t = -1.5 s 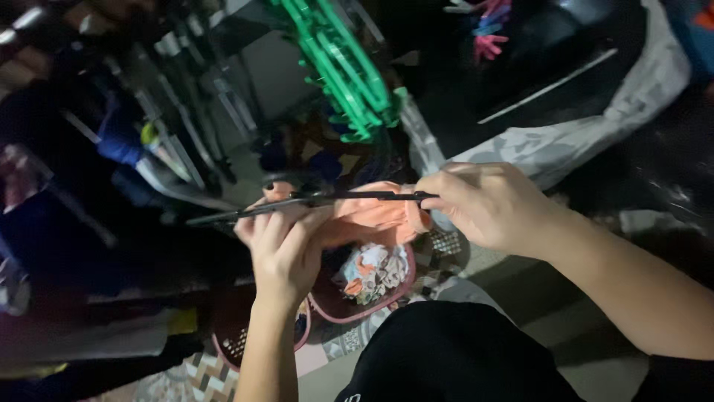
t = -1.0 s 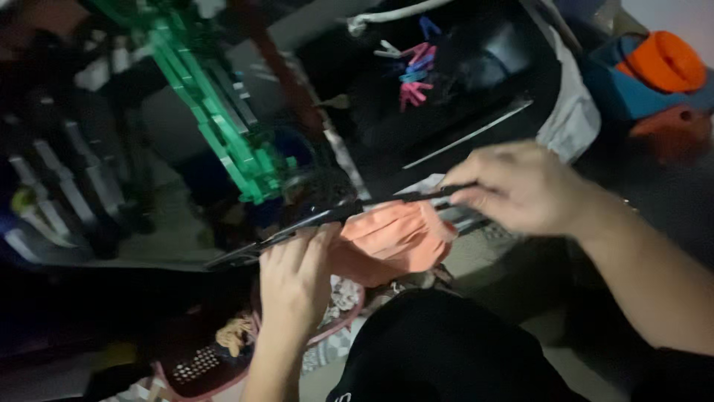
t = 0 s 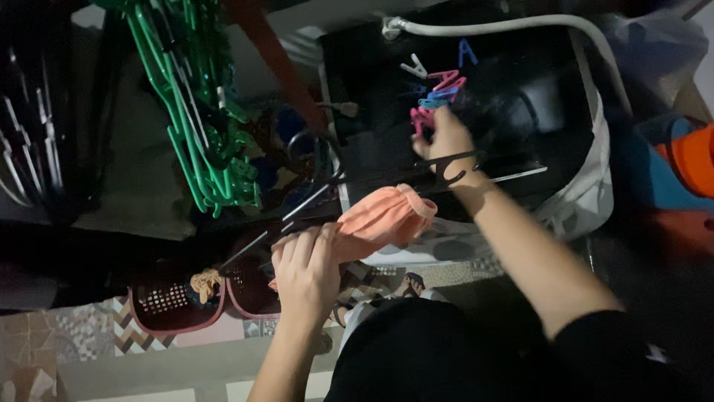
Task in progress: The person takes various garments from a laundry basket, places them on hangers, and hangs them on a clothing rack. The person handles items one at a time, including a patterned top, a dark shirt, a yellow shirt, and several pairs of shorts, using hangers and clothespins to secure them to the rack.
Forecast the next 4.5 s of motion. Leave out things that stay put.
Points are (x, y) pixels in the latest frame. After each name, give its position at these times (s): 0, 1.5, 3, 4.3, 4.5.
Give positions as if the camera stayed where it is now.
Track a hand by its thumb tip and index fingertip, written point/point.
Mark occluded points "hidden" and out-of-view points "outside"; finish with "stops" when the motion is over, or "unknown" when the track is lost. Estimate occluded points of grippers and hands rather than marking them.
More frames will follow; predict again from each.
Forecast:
peach garment: (379, 221) (246, 261) (95, 189) outside outside
black hanger: (340, 190) (180, 230) (85, 135) outside outside
pink clothespin: (421, 121) (114, 305) outside outside outside
left hand: (330, 249)/(333, 222) (160, 267)/(157, 241) outside outside outside
right hand: (416, 136)/(434, 118) (331, 262)/(305, 207) outside outside outside

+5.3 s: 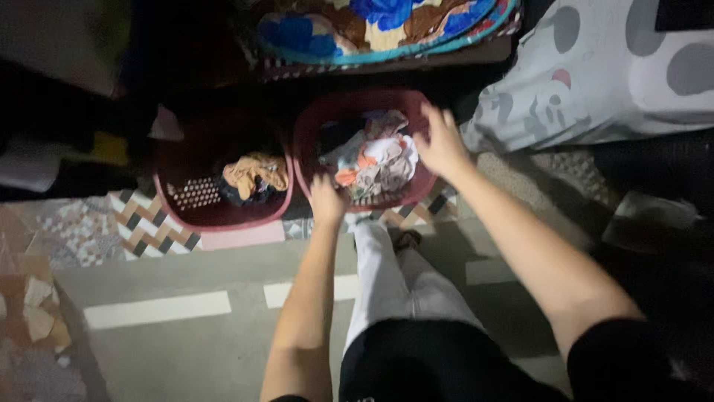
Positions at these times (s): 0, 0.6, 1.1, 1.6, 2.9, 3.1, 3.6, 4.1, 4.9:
beige garment: (388, 174) (388, 174) (333, 171) (175, 196) (274, 266) stops
white top with orange straps: (377, 156) (377, 156) (377, 156) (389, 149) (429, 241) (432, 220) (455, 232) (430, 215) (486, 255)
left hand: (342, 187)/(329, 174) (376, 195)/(375, 180) (304, 194)/(303, 188) (157, 216)/(144, 205) (397, 225)/(388, 213) (360, 246)/(334, 219) (391, 240)/(373, 218) (360, 175)/(367, 164) (379, 349)/(398, 342)
right hand: (416, 137)/(424, 106) (410, 180)/(408, 172) (395, 178)/(396, 167) (370, 182)/(361, 175) (443, 227)/(469, 194) (505, 218)/(523, 197) (550, 193)/(530, 201) (502, 277)/(463, 278) (490, 211)/(494, 190)

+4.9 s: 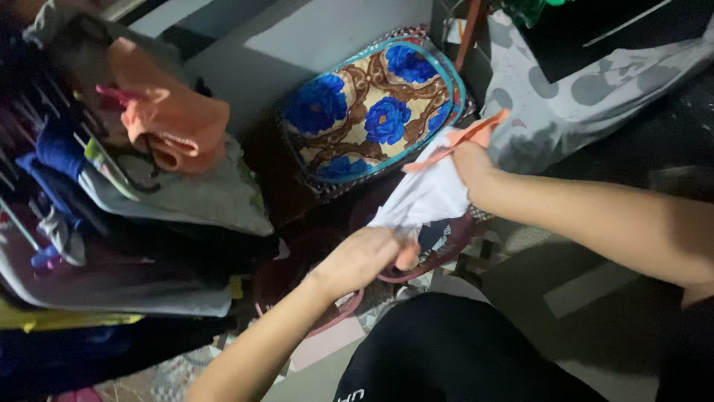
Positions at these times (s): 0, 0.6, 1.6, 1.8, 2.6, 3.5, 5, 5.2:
white top with orange straps: (430, 192) (383, 149) (392, 131) (391, 130) (367, 120) (376, 115) (346, 142) (353, 137)
left hand: (391, 259)/(398, 248) (350, 196)/(337, 194) (390, 105)/(376, 58) (364, 68)/(348, 65) (295, 111)/(287, 113) (314, 98)/(311, 86) (314, 118)/(313, 98) (316, 120)/(315, 97)
right hand: (436, 181)/(432, 170) (436, 138)/(440, 136) (406, 91)/(405, 84) (397, 89)/(386, 67) (433, 83)/(438, 73) (432, 66)/(448, 40) outside outside

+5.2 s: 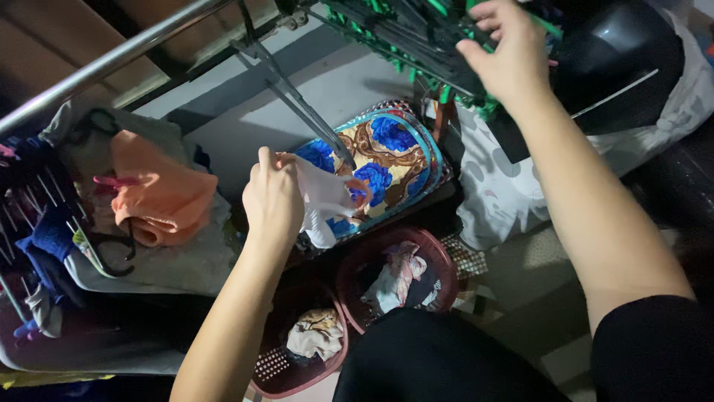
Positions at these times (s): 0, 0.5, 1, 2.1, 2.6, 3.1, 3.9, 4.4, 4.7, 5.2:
white top with orange straps: (324, 199) (330, 199) (331, 197) (293, 192) (301, 204) (271, 196) (285, 232) (277, 213) (294, 209) (298, 210)
black hanger: hidden hidden hidden hidden (330, 168) (308, 179) (257, 190) (251, 194) (250, 213) (262, 199)
left hand: (287, 189)/(286, 169) (291, 186)/(292, 165) (294, 186)/(294, 169) (257, 159)/(260, 151) (254, 175)/(267, 152) (257, 190)/(252, 154) (242, 193)/(239, 174) (210, 200)/(203, 189) (228, 227)/(216, 212) (254, 201)/(249, 193)
right hand: (464, 47)/(478, 16) (487, 13)/(485, 7) outside (545, 138)/(544, 133) (413, 184)/(411, 175) (380, 204)/(377, 193) (401, 185)/(388, 180) (341, 199)/(341, 180) (362, 169)/(342, 160) (358, 171)/(340, 149)

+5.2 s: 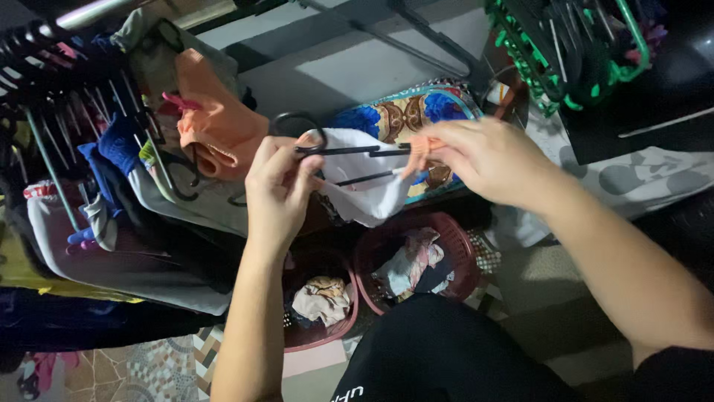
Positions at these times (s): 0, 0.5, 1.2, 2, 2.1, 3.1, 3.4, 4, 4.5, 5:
white top with orange straps: (363, 176) (390, 173) (376, 184) (194, 166) (174, 151) hidden hidden hidden hidden hidden
black hanger: (329, 156) (377, 139) (369, 141) (196, 104) (184, 104) hidden hidden hidden hidden hidden
pale blue-green shorts: (395, 272) (395, 272) (395, 272) (395, 272) (395, 272) (395, 272) (383, 263) (396, 253) (358, 243) (320, 244)
green patterned garment: hidden hidden hidden hidden hidden (392, 287) (392, 287) (392, 287) (392, 290) (402, 263)
left hand: (320, 156)/(317, 147) (287, 159)/(287, 133) (302, 159)/(301, 147) (267, 217)/(256, 203) (279, 225)/(271, 212) (384, 318)/(384, 313) (390, 309)/(394, 298) (378, 293)/(374, 292) (354, 273)/(341, 281) (286, 293)/(280, 290)
right hand: (435, 151)/(421, 124) (485, 132)/(470, 125) (471, 140)/(456, 131) (234, 135)/(215, 93) (224, 153)/(203, 107) (422, 298)/(416, 274) (431, 309)/(426, 289) (422, 308)/(419, 290) (394, 291)/(398, 262) (413, 259)/(425, 242)

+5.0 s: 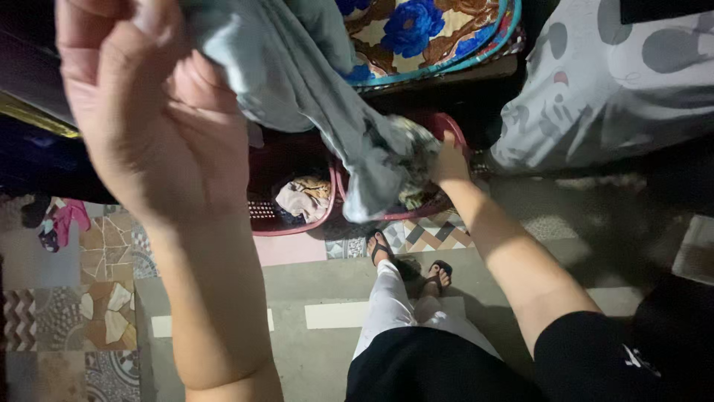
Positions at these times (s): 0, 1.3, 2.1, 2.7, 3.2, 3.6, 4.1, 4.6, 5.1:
pale blue-green shorts: (307, 95) (360, 121) (309, 136) (376, 144) (370, 148) (377, 101) (356, 130) (386, 148) (410, 77)
green patterned garment: (411, 156) (409, 331) stops
left hand: (153, 21)/(134, 5) (251, 40)/(254, 23) (31, 92)/(39, 102) (353, 167)/(320, 154) (264, 148)/(276, 137) (169, 114)/(195, 83) (182, 86)/(205, 60) (318, 61)/(330, 24) outside
right hand: (425, 153)/(445, 135) (418, 89)/outside (503, 50)/(486, 20) (303, 26)/(312, 46) unknown

